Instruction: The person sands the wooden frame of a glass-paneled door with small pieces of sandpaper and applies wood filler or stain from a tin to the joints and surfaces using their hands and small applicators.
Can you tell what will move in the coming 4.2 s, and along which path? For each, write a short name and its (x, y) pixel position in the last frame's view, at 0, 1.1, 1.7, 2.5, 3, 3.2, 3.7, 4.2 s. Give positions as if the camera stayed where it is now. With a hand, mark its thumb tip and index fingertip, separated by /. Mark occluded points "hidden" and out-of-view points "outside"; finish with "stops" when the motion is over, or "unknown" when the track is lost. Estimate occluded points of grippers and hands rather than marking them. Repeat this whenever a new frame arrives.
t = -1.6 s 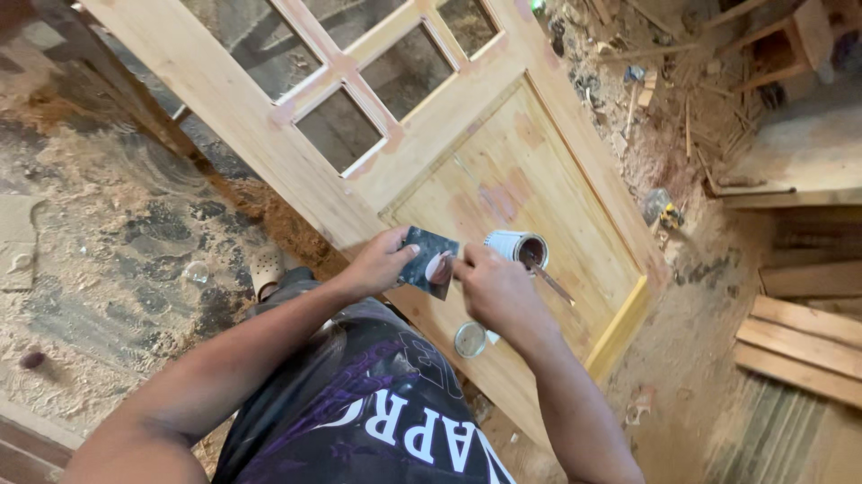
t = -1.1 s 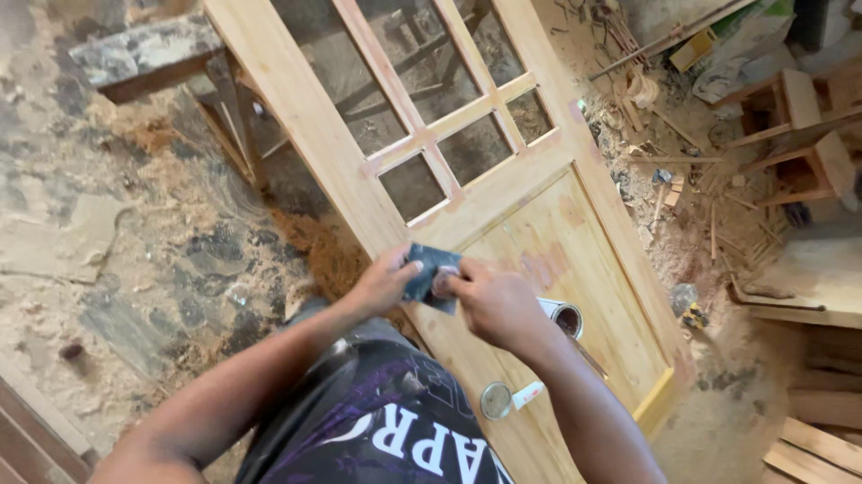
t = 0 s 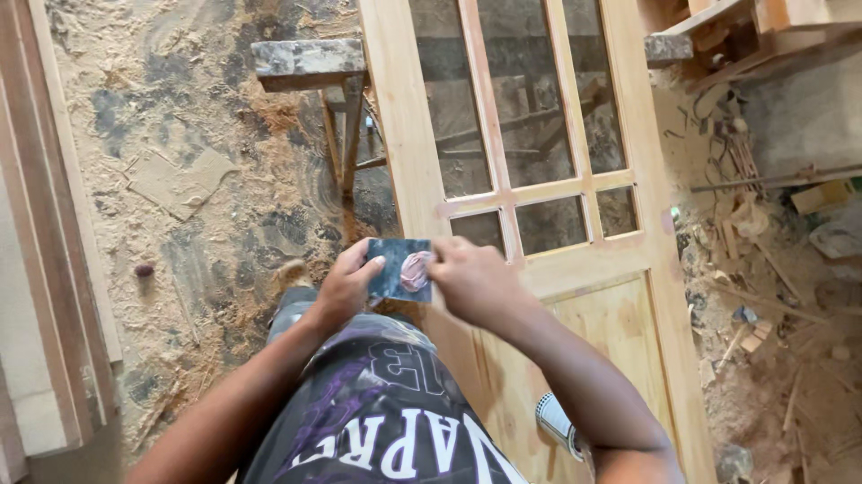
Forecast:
dark metal plate with pink filler: (399, 269) (174, 50) outside outside outside outside outside outside
plain dark metal scraper: (436, 254) hidden hidden hidden outside outside outside outside
left hand: (381, 260)/(391, 256) (153, 44)/(171, 40) outside outside outside outside outside outside
right hand: (440, 289)/(428, 284) (169, 42)/(180, 40) outside outside outside outside outside outside

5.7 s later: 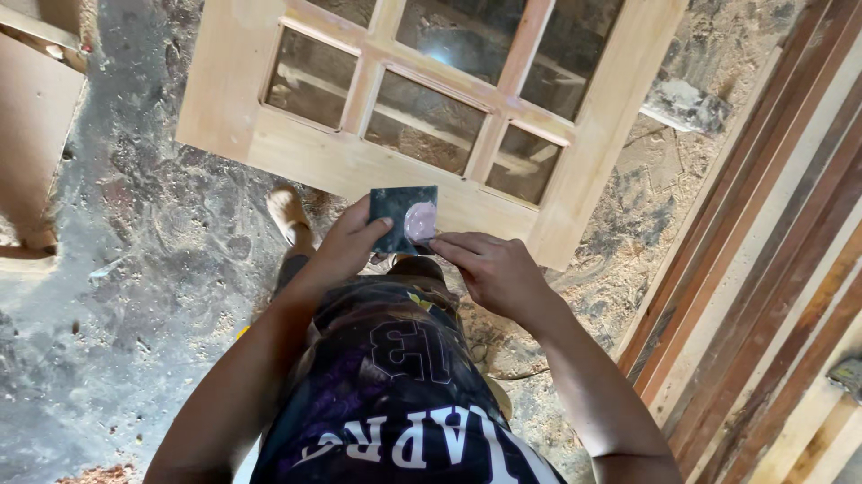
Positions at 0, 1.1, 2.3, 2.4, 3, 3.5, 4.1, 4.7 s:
dark metal plate with pink filler: (403, 221) (249, 132) (237, 130) (235, 130) (225, 127) (208, 119) (200, 119) (197, 118)
plain dark metal scraper: (434, 243) (325, 132) (319, 147) (316, 151) (302, 142) (291, 138) (268, 126) (307, 147)
left hand: (389, 222)/(399, 201) (232, 136)/(247, 122) (218, 133)/(238, 117) (215, 133)/(235, 117) (205, 131)/(225, 113) (186, 123)/(206, 104) (177, 122)/(197, 103) (173, 123)/(193, 103)
right hand: (464, 266)/(431, 245) (335, 146)/(318, 120) (315, 169)/(303, 135) (314, 168)/(302, 137) (295, 159)/(288, 130) (287, 158)/(277, 123) (264, 149)/(256, 112) (304, 171)/(296, 134)

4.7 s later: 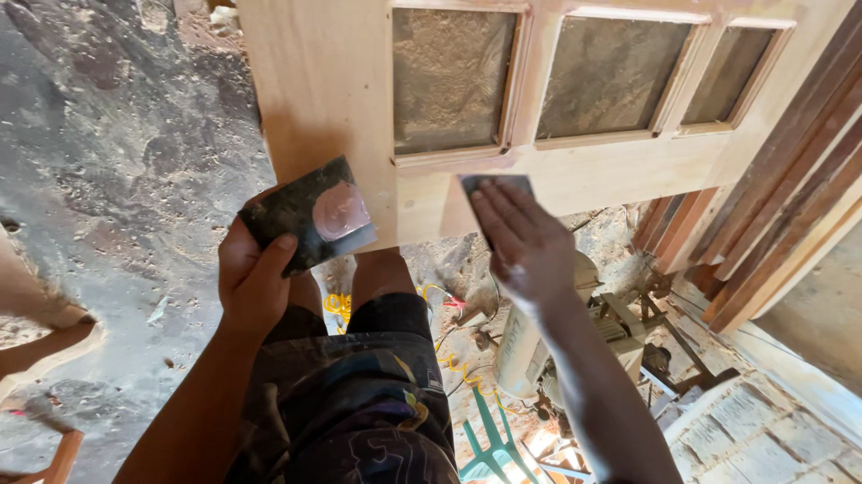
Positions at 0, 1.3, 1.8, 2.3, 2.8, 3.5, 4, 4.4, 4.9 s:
dark metal plate with pink filler: (308, 216) (316, 213) (341, 133) (330, 119) (328, 117) (325, 114) (328, 127) stops
plain dark metal scraper: (496, 204) (492, 202) (535, 6) outside (513, 17) (448, 1) (446, 10) (447, 22) (443, 43)
left hand: (289, 243)/(287, 195) (301, 232)/(295, 187) (320, 157)/(316, 104) (307, 145)/(303, 77) (305, 149)/(296, 71) (298, 146)/(292, 59) (303, 152)/(306, 88) (306, 152)/(313, 96) (305, 157)/(314, 114)
right hand: (502, 238)/(475, 193) (500, 214)/(487, 183) (544, 15)/outside (537, 6)/outside (515, 42)/(488, 3) (446, 28)/outside (428, 24)/outside (424, 41)/outside (435, 59)/(415, 23)

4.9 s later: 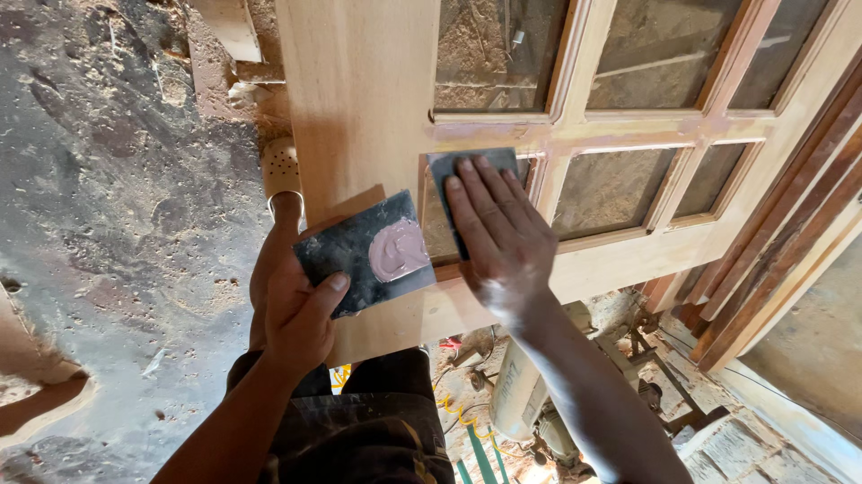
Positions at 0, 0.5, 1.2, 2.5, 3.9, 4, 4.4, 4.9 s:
dark metal plate with pink filler: (365, 254) (362, 253) (324, 257) (405, 263) (672, 248) (674, 248) (691, 254) (665, 260)
plain dark metal scraper: (474, 194) (516, 184) (468, 187) (543, 315) (766, 290) (757, 294) (723, 302) (720, 236)
left hand: (342, 278)/(350, 236) (340, 278)/(343, 222) (297, 281)/(296, 228) (379, 278)/(388, 229) (661, 248)/(671, 229) (663, 246)/(672, 229) (677, 254)/(696, 228) (656, 269)/(660, 231)
right hand: (467, 205)/(450, 178) (518, 187)/(509, 158) (455, 206)/(438, 168) (547, 308)/(551, 304) (767, 308)/(779, 293) (761, 315)/(766, 294) (730, 324)/(727, 297) (728, 243)/(716, 228)

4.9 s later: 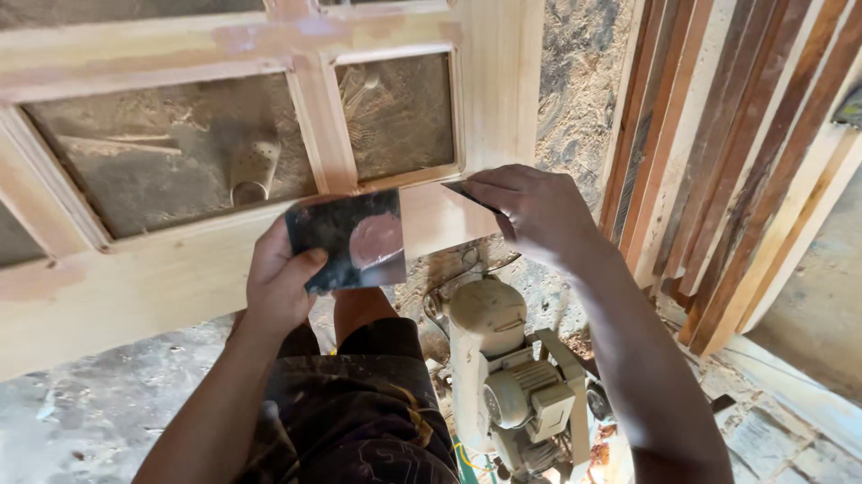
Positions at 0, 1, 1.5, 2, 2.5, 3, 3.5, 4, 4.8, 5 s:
dark metal plate with pink filler: (347, 241) (347, 291) (342, 292) (339, 295) (331, 300) (316, 304) (326, 305) (332, 303) (302, 311) (291, 311)
plain dark metal scraper: (477, 198) (463, 208) (444, 219) (425, 218) (403, 218) (387, 234) (430, 218) (457, 224) (367, 220) (370, 224)
left hand: (324, 254)/(335, 202) (328, 306)/(340, 262) (323, 308)/(336, 263) (319, 308)/(333, 265) (309, 318)/(324, 275) (294, 320)/(310, 276) (305, 319)/(321, 276) (312, 317)/(325, 273) (280, 329)/(292, 280) (269, 329)/(283, 280)
right hand: (493, 205)/(466, 187) (464, 224)/(446, 202) (443, 231)/(426, 208) (425, 235)/(410, 210) (397, 237)/(379, 212) (385, 252)/(367, 224) (454, 224)/(426, 204) (462, 239)/(439, 216) (392, 249)/(371, 204) (378, 246)/(358, 207)

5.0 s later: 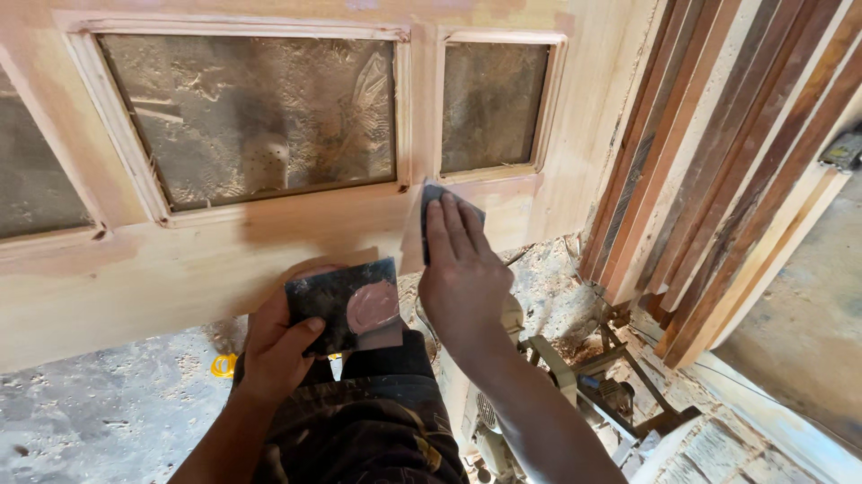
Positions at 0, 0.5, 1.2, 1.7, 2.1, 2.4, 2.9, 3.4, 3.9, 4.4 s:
dark metal plate with pink filler: (343, 308) (323, 298) (316, 236) (229, 236) outside outside hidden hidden hidden hidden
plain dark metal scraper: (446, 219) (417, 221) (431, 226) (383, 288) (174, 332) outside hidden hidden hidden hidden
left hand: (319, 326)/(336, 273) (297, 315)/(319, 261) (285, 253)/(299, 202) (180, 273)/(186, 211) outside unknown
right hand: (450, 244)/(437, 199) (447, 244)/(428, 193) (433, 241)/(425, 197) (387, 291)/(367, 246) (177, 319)/(163, 302) outside unknown

